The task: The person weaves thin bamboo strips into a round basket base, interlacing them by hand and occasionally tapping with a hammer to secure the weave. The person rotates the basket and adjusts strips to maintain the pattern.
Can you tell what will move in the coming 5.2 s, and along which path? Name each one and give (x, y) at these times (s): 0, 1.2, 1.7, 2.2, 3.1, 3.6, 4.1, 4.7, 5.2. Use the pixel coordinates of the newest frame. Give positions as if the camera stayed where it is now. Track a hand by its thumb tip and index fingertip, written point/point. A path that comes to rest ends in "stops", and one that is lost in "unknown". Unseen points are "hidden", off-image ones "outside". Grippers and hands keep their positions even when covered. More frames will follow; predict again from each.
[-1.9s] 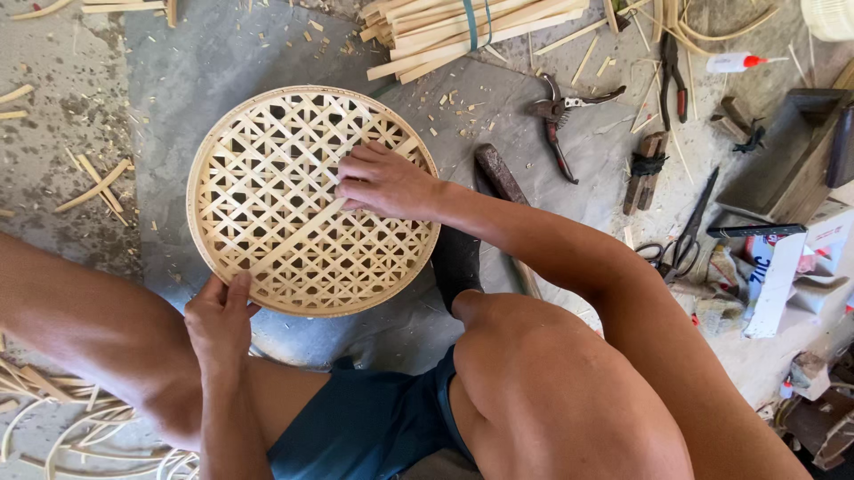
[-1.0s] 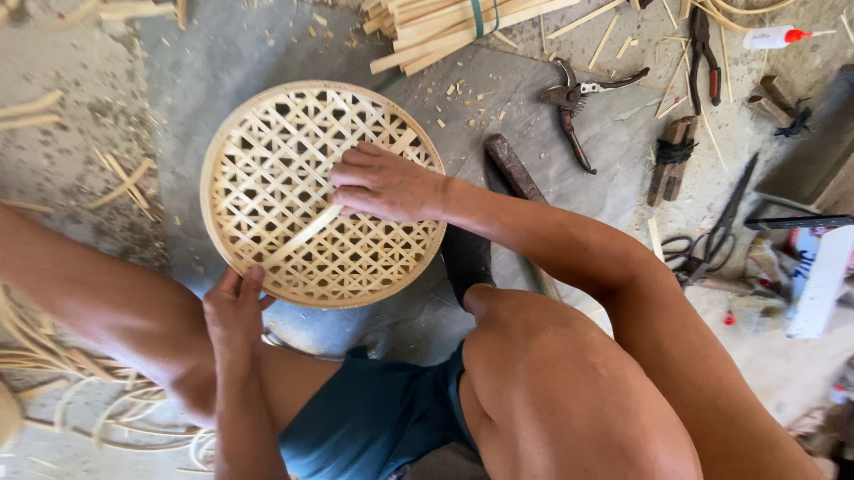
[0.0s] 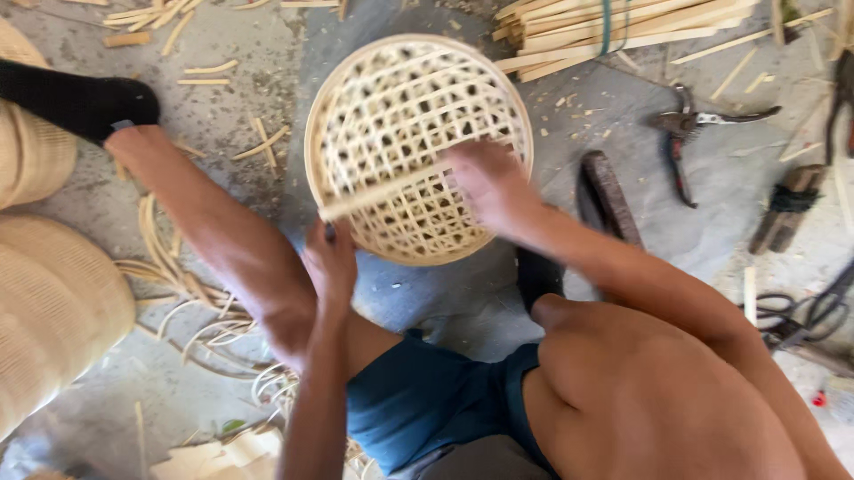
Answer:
round woven bamboo basket: (419, 149) (470, 159) (461, 168) (453, 171) (436, 179) (432, 186) (434, 168) (465, 177) (466, 186)
flat bamboo strip: (414, 179) (479, 167) (464, 195) (468, 192) (455, 176) stops
flat bamboo strip: hidden hidden hidden hidden (618, 67) (513, 151) (467, 193) (490, 198) (476, 201)
left hand: (341, 215)/(335, 212) (333, 162)/(353, 160) (359, 168)/(365, 148) (356, 170)/(369, 160) (352, 217)/(354, 210) (337, 195)/(328, 176) (313, 168)/(323, 144) (355, 173)/(363, 154) (580, 167)/(566, 153)
right hand: (452, 175)/(444, 157) (386, 222)/(384, 208) (470, 206)/(459, 184) (473, 198)/(472, 186) (571, 86)/(581, 70) (465, 164)/(459, 158) (386, 226)/(356, 225) (397, 235)/(375, 224) (712, 191)/(782, 122)

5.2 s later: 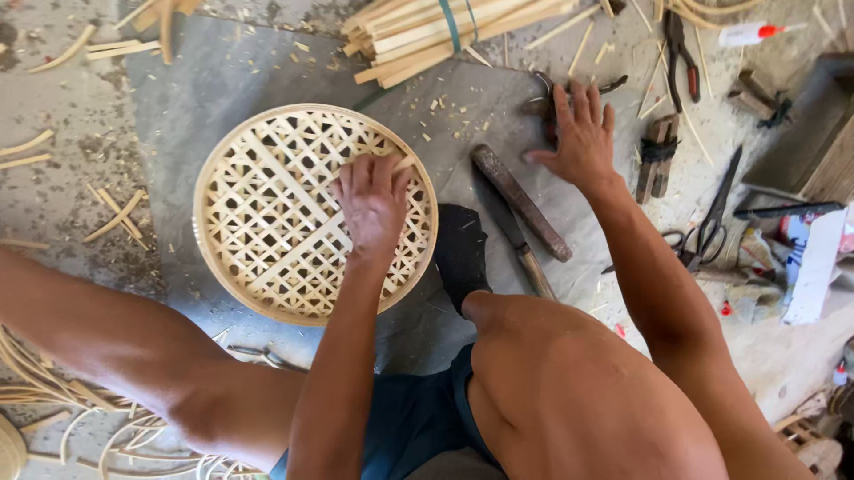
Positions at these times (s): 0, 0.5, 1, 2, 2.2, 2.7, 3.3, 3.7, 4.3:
round woven bamboo basket: (315, 213) (315, 221) (298, 215) (299, 201) (300, 200) (309, 200) (295, 202) stops
flat bamboo strip: (330, 227) (329, 234) (317, 229) (314, 221) (312, 219) (307, 201) stops
pruning shears: (554, 107) (554, 133) (512, 109) stops
dark-bladed knife: (514, 237) (514, 237) (514, 237) (514, 237) (514, 237) (488, 238) (388, 188) (314, 149) (323, 161)
left hand: (414, 168)/(397, 159) (408, 175)/(398, 169) (210, 280)/(190, 272) (215, 266)/(216, 257) (217, 267)/(218, 257) (337, 318)/(340, 308) (291, 170)/(185, 98) (300, 168)/(209, 99) (299, 163)/(204, 96)
right hand: (534, 158)/(563, 90) (551, 163)/(564, 107) (345, 219)/(324, 209) (333, 220)/(329, 207) (348, 206)/(333, 193) (505, 228)/(509, 204) (437, 207)/(421, 167) (374, 173)/(341, 134) (377, 185)/(354, 147)

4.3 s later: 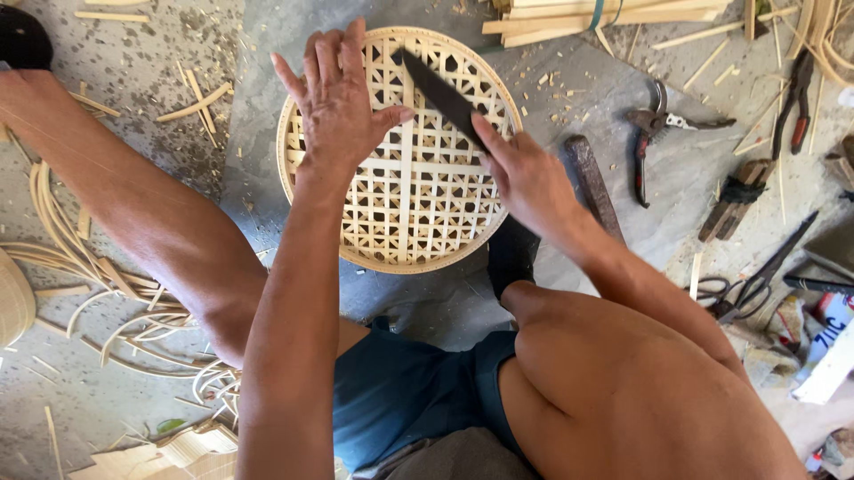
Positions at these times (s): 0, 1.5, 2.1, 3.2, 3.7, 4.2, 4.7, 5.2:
round woven bamboo basket: (400, 149) (356, 143) (352, 141) hidden hidden hidden hidden hidden
round woven bamboo basket: hidden hidden hidden hidden hidden hidden (316, 168) (349, 146)
flat bamboo strip: (407, 151) (361, 155) (361, 155) hidden hidden hidden hidden hidden
dark-bladed knife: (474, 123) (532, 194) stops
rusty metal bar: (595, 191) (576, 176) (533, 184) (563, 92) (548, 158) stops
left hand: (411, 116)/(350, 19) (273, 204)/(257, 183) (268, 183)/(245, 166) outside outside (225, 118)/(224, 107) (136, 198)/(139, 162) (236, 185)/(222, 178)
right hand: (486, 161)/(479, 116) (572, 198)/(590, 174) (534, 174)/(527, 142) (557, 103)/(571, 75) (610, 55)/(643, 14) unknown

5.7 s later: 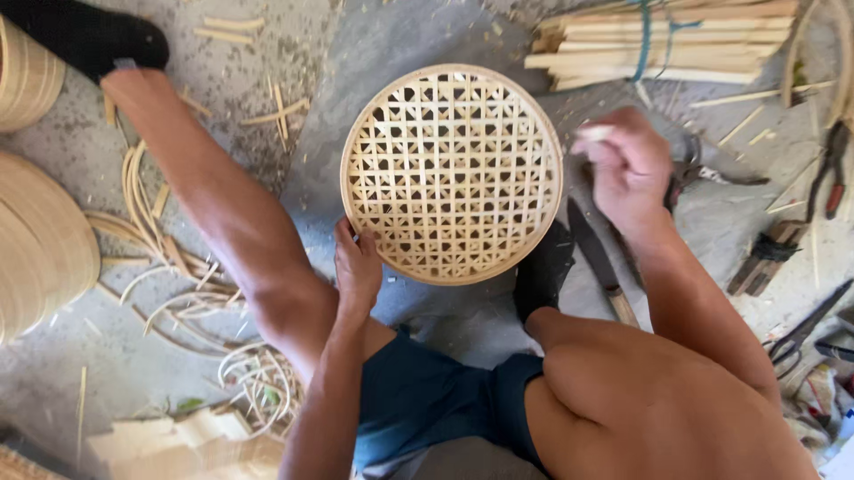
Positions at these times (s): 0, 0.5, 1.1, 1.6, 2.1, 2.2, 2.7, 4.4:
round woven bamboo basket: (451, 175) (466, 170) (472, 160) (481, 177) (488, 181) (486, 178) (488, 180) (483, 167)
flat bamboo strip: (595, 133) (484, 200) (492, 200) (495, 197) (508, 206) (505, 201) (501, 197) (491, 182)
pruning shears: (690, 171) (690, 171) (690, 171) (690, 171) (690, 171) (690, 171) (754, 193) (726, 167)
left hand: (364, 228)/(358, 219) (364, 128)/(381, 115) (363, 117)/(372, 126) (359, 125)/(357, 133) (422, 157)/(411, 133) (487, 185)/(489, 156) (589, 177)/(574, 166) (388, 190)/(375, 174)
right hand: (587, 127)/(582, 122) (419, 209)/(384, 199) (405, 195)/(385, 179) (401, 192)/(384, 176) (662, 172)/(692, 148) (695, 189)/(769, 157) (730, 227)/(764, 193) (477, 188)/(468, 166)

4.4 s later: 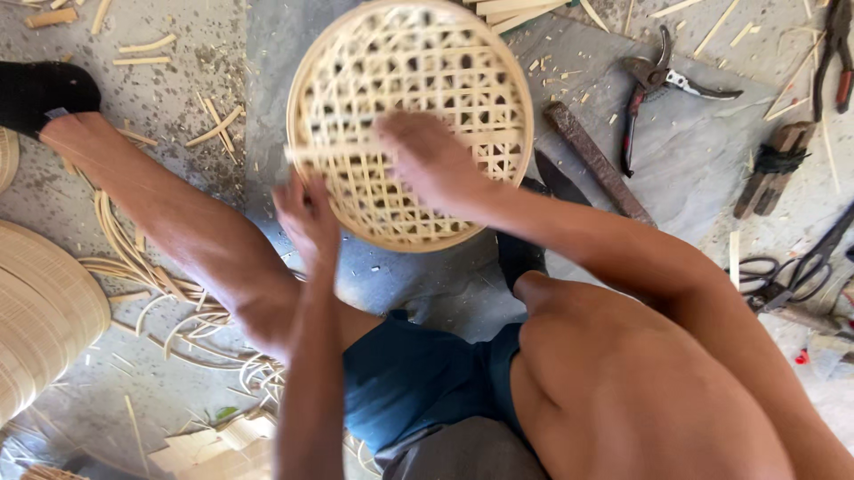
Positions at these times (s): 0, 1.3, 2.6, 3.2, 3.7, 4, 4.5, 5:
round woven bamboo basket: (410, 125) (427, 122) (409, 122) (407, 124) (401, 137) (396, 147) stops
flat bamboo strip: (404, 145) (441, 115) (416, 157) (410, 157) (438, 145) (409, 165) stops
dark-bladed knife: (567, 191) (567, 191) (567, 191) (567, 191) (595, 201) (609, 207) (602, 217) (602, 217)
left hand: (315, 173)/(298, 160) (285, 101)/(298, 110) (289, 111)/(313, 102) (290, 114)/(315, 105) (303, 157)/(288, 143) (453, 118)/(440, 98) (475, 102)/(459, 97) (477, 98)/(464, 99)
right hand: (394, 154)/(376, 134) (350, 161)/(327, 146) (423, 167)/(421, 150) (425, 167)/(422, 147) (550, 120)/(558, 97) (588, 203)/(598, 180) (635, 158)/(649, 133) (656, 178)/(666, 166)

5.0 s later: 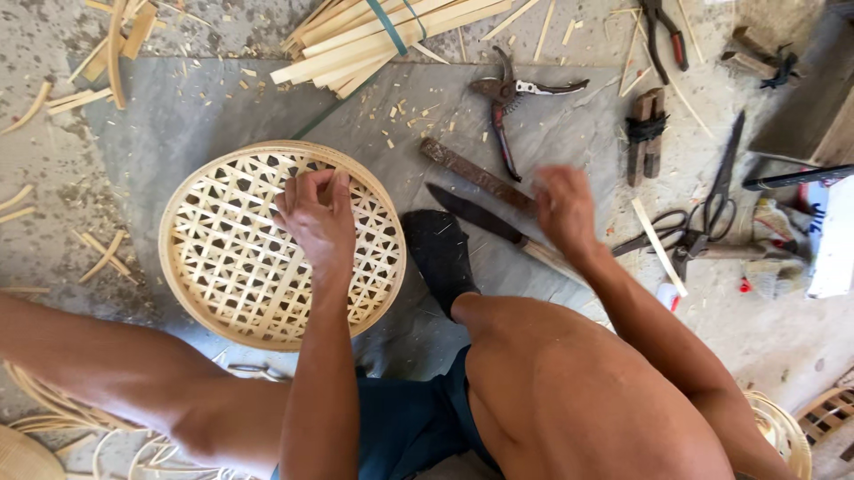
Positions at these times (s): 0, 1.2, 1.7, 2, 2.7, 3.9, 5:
round woven bamboo basket: (283, 245) (280, 252) (280, 252) (279, 247) (292, 230) (317, 193) (283, 208)
flat bamboo strip: (296, 260) (294, 267) (299, 243) (271, 268) (219, 317) (298, 200) (293, 234)
pruning shears: (504, 91) (399, 211) (456, 145) (477, 85) stops
left hand: (343, 178)/(331, 181) (341, 190)/(327, 196) (286, 183)/(277, 158) (230, 173)/(228, 148) (210, 318)/(210, 299) (169, 229)/(185, 223) (162, 251)/(186, 227)
right hand: (531, 190)/(534, 177) (404, 233)/(398, 207) (422, 145)/(446, 132) (423, 142)/(421, 115) (179, 363)/(139, 374) (237, 260)/(204, 267) (308, 240)/(304, 224)

